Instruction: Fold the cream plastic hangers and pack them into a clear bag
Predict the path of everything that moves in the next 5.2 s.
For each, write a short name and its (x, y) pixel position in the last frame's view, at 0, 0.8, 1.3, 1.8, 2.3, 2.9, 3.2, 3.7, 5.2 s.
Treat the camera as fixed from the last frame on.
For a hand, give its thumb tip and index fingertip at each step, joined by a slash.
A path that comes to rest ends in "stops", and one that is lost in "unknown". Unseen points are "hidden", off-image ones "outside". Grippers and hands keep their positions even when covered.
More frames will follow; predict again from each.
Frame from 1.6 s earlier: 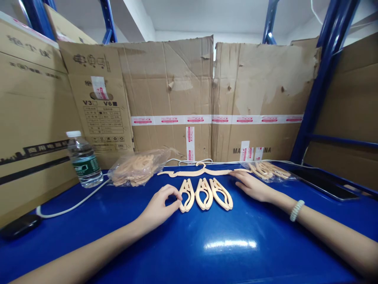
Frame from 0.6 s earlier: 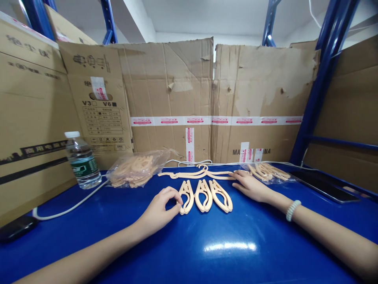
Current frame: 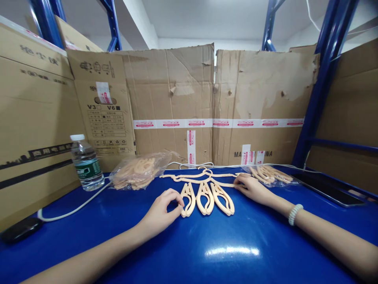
cream folding plastic hanger: (209, 178) (219, 159) (214, 164) (201, 183) (200, 183) (200, 182) (201, 186) (206, 211) (209, 220)
left hand: (182, 205)/(183, 209) (178, 197)/(179, 191) (178, 194)/(168, 173) (183, 202)/(188, 193) (183, 201)/(186, 194) (182, 198)/(184, 190) (178, 190)/(174, 181) (189, 201)/(181, 183) (195, 227)/(204, 200)
right hand: (235, 185)/(236, 188) (242, 173)/(242, 172) (242, 178)/(239, 177) (235, 189)/(228, 189) (243, 192)/(230, 190) (234, 190)/(229, 180) (235, 188)/(230, 182) (226, 198)/(232, 190) (227, 226)/(209, 208)

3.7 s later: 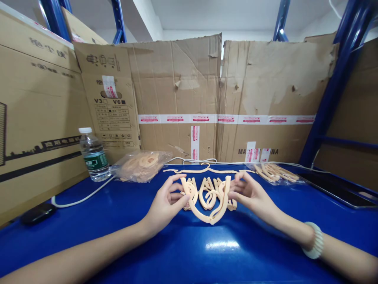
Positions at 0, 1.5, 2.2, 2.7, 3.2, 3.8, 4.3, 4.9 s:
cream folding plastic hanger: (209, 205) (211, 214) (241, 191) (236, 194) (233, 192) (226, 184) stops
cream folding plastic hanger: (190, 193) (190, 193) (190, 193) (185, 192) (184, 192) (183, 185) stops
cream folding plastic hanger: (207, 194) (207, 194) (207, 194) (202, 193) (202, 193) (199, 187) stops
cream folding plastic hanger: (226, 194) (226, 194) (226, 194) (220, 196) (218, 196) (214, 189) stops
left hand: (192, 194)/(185, 177) (197, 219)/(206, 195) (194, 215)/(202, 189) (199, 233)/(208, 205) (200, 236)/(205, 200) (195, 212)/(197, 188) (189, 206)/(196, 197) (188, 209)/(196, 206)
right hand: (229, 193)/(235, 186) (230, 220)/(211, 202) (243, 209)/(232, 188) (238, 211)/(228, 186) (231, 238)/(216, 199) (221, 198)/(215, 179) (234, 186)/(228, 183) (237, 178)/(233, 169)

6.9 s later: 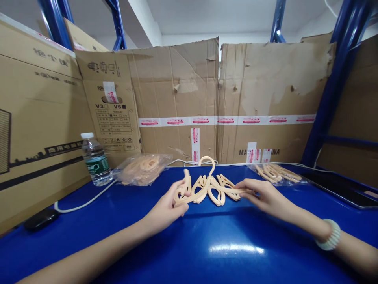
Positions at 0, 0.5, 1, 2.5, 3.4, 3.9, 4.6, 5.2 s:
cream folding plastic hanger: (209, 180) (207, 183) (209, 184) (205, 213) (210, 205) (216, 210) (244, 185) (245, 186)
left hand: (190, 203)/(186, 182) (187, 192)/(188, 190) (188, 195)/(190, 191) (199, 203)/(192, 198) (201, 217)/(202, 198) (200, 231)/(203, 215) (194, 221)/(199, 200) (207, 223)/(206, 196)
right hand: (240, 192)/(236, 192) (244, 193)/(240, 193) (257, 188)/(243, 187) (228, 216)/(225, 211) (230, 227)/(214, 207) (232, 220)/(218, 210) (244, 186)/(244, 184) (227, 214)/(217, 190)

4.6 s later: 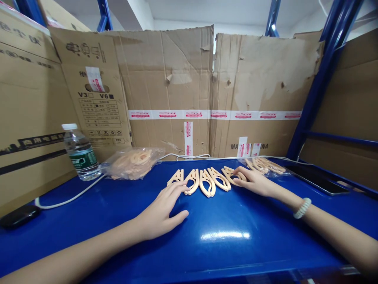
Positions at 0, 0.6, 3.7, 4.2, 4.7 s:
cream folding plastic hanger: (220, 180) (219, 178) (215, 165) stops
cream folding plastic hanger: (234, 177) (234, 176) (228, 165) stops
cream folding plastic hanger: (175, 181) (173, 181) (180, 166) stops
cream folding plastic hanger: (191, 181) (189, 181) (192, 166) stops
cream folding plastic hanger: (207, 184) (204, 184) (204, 167) stops
clear plastic bag: (135, 160) (135, 160) (137, 157) (203, 194) (202, 206)
left hand: (185, 211)/(191, 191) (198, 213)/(198, 188) (142, 163)/(145, 161) (193, 212)/(199, 214) (197, 212)/(190, 202)
right hand: (233, 178)/(234, 176) (217, 204)/(208, 182) unknown

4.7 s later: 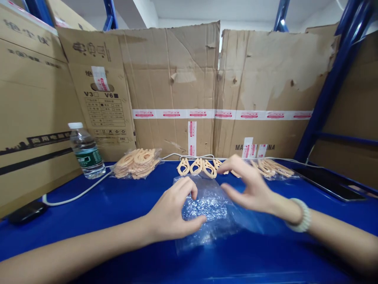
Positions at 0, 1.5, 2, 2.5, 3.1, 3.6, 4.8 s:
cream folding plastic hanger: (236, 171) (236, 171) (237, 171) (235, 181) (226, 230) (204, 208) (186, 197)
left hand: (201, 217)/(195, 206) (197, 217)/(203, 223) (199, 217)/(205, 226) (201, 220)/(211, 223) (200, 219)/(212, 220) (204, 222)/(213, 219) (201, 220)/(213, 216)
right hand: (224, 190)/(219, 176) (223, 182)/(218, 182) (247, 170)/(230, 168) unknown

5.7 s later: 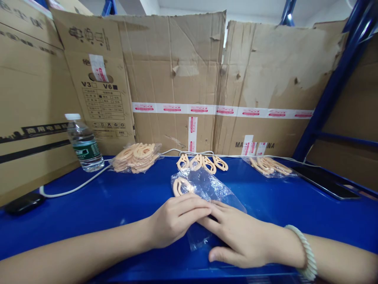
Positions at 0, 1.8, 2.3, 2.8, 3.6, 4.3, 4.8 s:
cream folding plastic hanger: (220, 163) (238, 180) (224, 237) (187, 195) (181, 185) stops
cream folding plastic hanger: (209, 165) (209, 165) (209, 165) (209, 165) (209, 165) (218, 171) (241, 189)
left hand: (201, 217)/(215, 213) (195, 205)/(196, 208) (195, 206)/(197, 206) (191, 203)/(195, 204) (194, 205)/(196, 206) (194, 206)/(198, 209) (196, 206)/(199, 210)
right hand: (208, 268)/(188, 215) (253, 177)/(243, 175) outside/(224, 282) (195, 232)/(190, 222) (212, 222)/(203, 229) (225, 168)/(215, 167) (260, 179)/(249, 176)

